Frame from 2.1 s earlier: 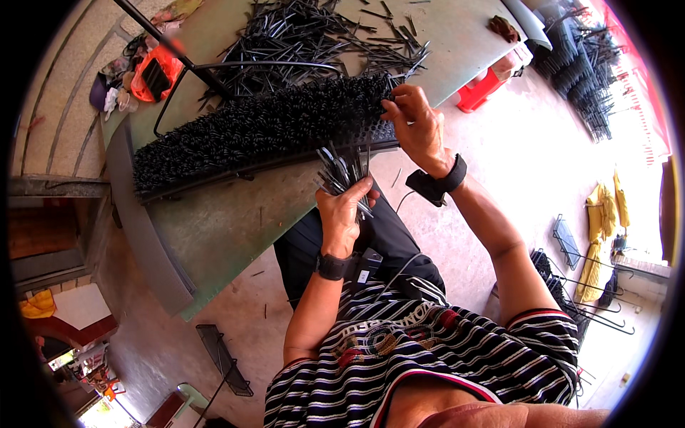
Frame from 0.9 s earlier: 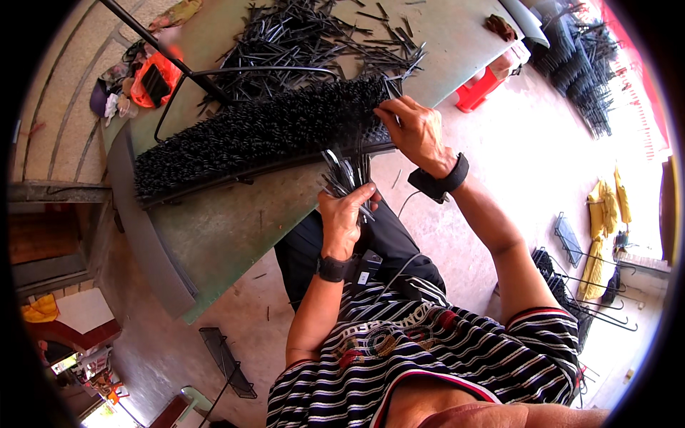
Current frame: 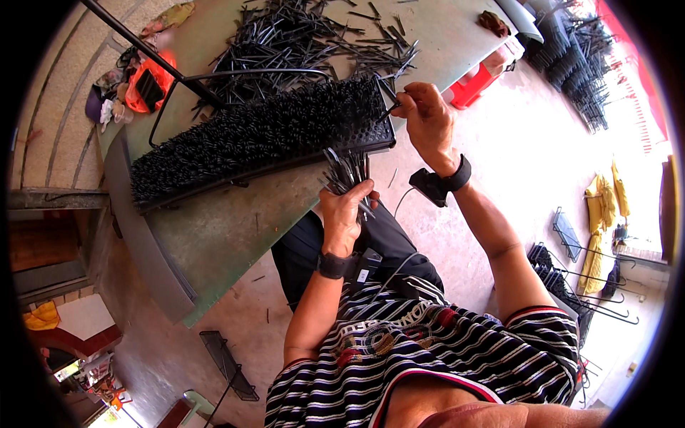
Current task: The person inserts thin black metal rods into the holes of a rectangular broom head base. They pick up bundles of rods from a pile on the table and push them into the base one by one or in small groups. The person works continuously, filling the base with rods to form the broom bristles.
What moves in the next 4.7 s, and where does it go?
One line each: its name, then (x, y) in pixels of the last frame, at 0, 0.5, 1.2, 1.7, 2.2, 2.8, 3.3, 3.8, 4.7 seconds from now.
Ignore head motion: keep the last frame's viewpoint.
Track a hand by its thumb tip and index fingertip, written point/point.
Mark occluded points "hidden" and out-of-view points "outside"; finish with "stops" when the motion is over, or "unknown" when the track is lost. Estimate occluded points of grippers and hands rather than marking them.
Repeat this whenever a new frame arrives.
bundle of thin black rods: (349, 177) (353, 178) (355, 181) (344, 179) (351, 180) (341, 181) (342, 180) (337, 180) (333, 185)
thin black rod: hidden hidden (391, 134) (380, 122) hidden hidden hidden hidden hidden
thin black rod: hidden hidden hidden hidden (375, 154) (369, 129) hidden hidden hidden
thin black rod: hidden hidden hidden hidden hidden hidden (371, 166) (368, 125) hidden
left hand: (371, 181)/(366, 178) (378, 186)/(373, 178) (379, 189)/(373, 183) (368, 184)/(361, 178) (377, 187)/(371, 181) (368, 186)/(361, 182) (366, 183)/(361, 176) (360, 184)/(354, 178) (353, 177)/(352, 174)
right hand: (404, 95)/(406, 91) (377, 129)/(381, 129) (405, 107)/(403, 108) (388, 113)/(391, 109) (385, 128)/(383, 128) (376, 125)/(375, 118) (376, 136)/(375, 136) (374, 117)/(376, 113) (366, 167)/(366, 169)

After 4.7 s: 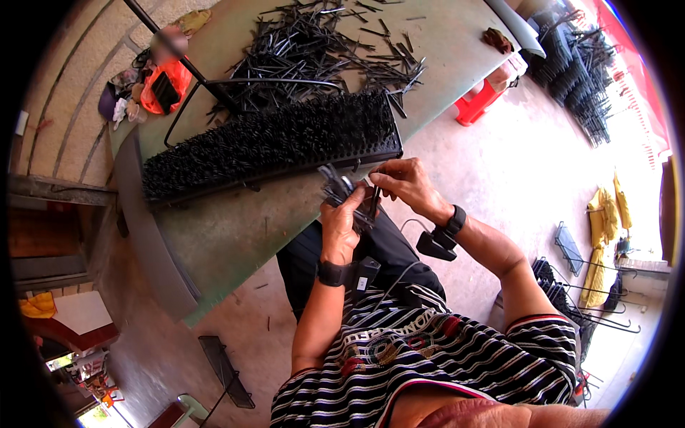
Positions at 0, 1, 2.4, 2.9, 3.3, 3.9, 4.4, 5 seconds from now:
thin black rod: (375, 198) (376, 143) hidden hidden hidden hidden hidden hidden
right hand: (376, 175)/(375, 178) (384, 137)/(384, 129) (388, 129)/(387, 122) (366, 144)/(371, 137) (390, 135)/(393, 126) (376, 134)/(379, 129) (392, 131)/(395, 122) (375, 153)/(379, 146)

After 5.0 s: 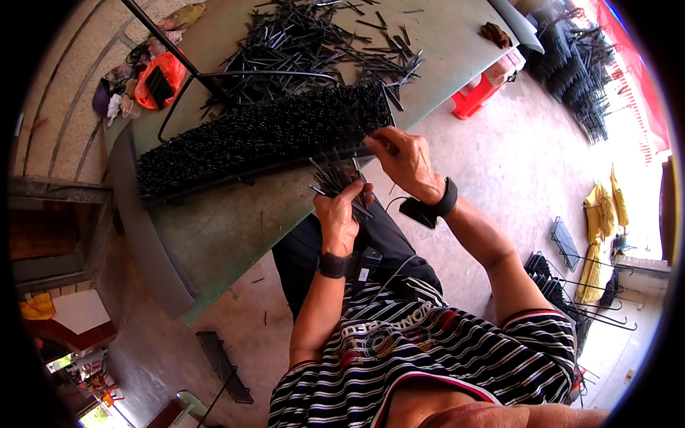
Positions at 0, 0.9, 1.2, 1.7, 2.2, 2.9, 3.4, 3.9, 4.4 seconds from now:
bundle of thin black rods: (339, 180) (342, 180) (348, 182) (344, 182) (350, 182) (348, 180) (374, 181) (361, 182) (359, 181)
thin black rod: hidden hidden (378, 172) (388, 125) hidden hidden hidden hidden hidden
thin black rod: hidden hidden hidden hidden hidden hidden (383, 161) (391, 127) hidden
left hand: (362, 181)/(355, 172) (364, 181)/(357, 172) (371, 183)/(364, 176) (366, 182)/(360, 174) (370, 180)/(366, 172) (370, 179)/(366, 171) (394, 190)/(391, 181) (383, 185)/(379, 177) (382, 185)/(377, 178)
right hand: (371, 146)/(374, 139) (375, 136)/(377, 130) (384, 145)/(384, 142) (394, 116)/(399, 113) (374, 165)/(376, 162) (387, 129)/(386, 124) (387, 141)/(386, 138) (406, 117)/(409, 112) (388, 150)/(393, 146)

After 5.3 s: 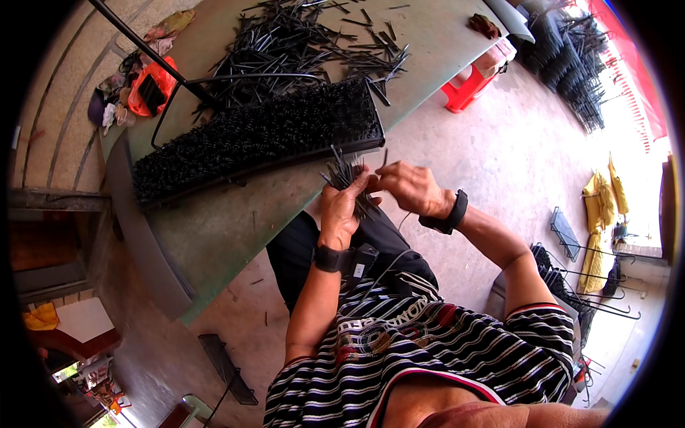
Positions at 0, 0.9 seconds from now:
thin black rod: (384, 162) (376, 122)
right hand: (390, 182)/(382, 175) (387, 116)/(387, 108)

